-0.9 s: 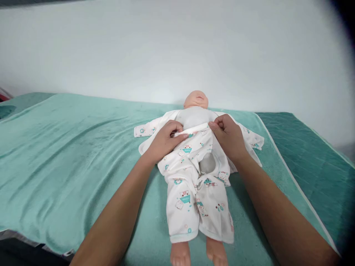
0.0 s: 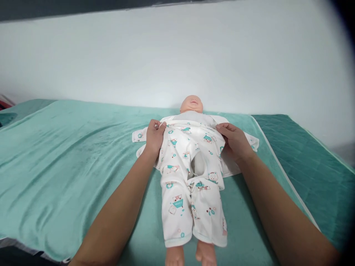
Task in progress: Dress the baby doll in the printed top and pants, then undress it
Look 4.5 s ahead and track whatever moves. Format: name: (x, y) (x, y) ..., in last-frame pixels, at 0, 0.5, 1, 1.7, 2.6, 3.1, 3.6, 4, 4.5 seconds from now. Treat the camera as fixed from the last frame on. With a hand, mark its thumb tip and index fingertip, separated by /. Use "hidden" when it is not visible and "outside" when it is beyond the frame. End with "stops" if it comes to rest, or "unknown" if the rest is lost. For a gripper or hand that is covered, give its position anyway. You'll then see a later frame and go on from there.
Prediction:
left hand: (166, 123)/(161, 127) (169, 130)/(169, 132) (170, 130)/(171, 132) (181, 129)/(177, 132) (171, 128)/(171, 134) (171, 137)/(173, 136) (168, 136)/(171, 140) (180, 139)/(183, 135) (176, 136)/(180, 130)
right hand: (215, 127)/(218, 129) (213, 136)/(215, 134) (212, 130)/(212, 134) (210, 130)/(209, 132) (213, 138)/(214, 142) (211, 143)/(213, 144) (215, 137)/(214, 137) (209, 141)/(207, 141) (206, 138)/(204, 135)

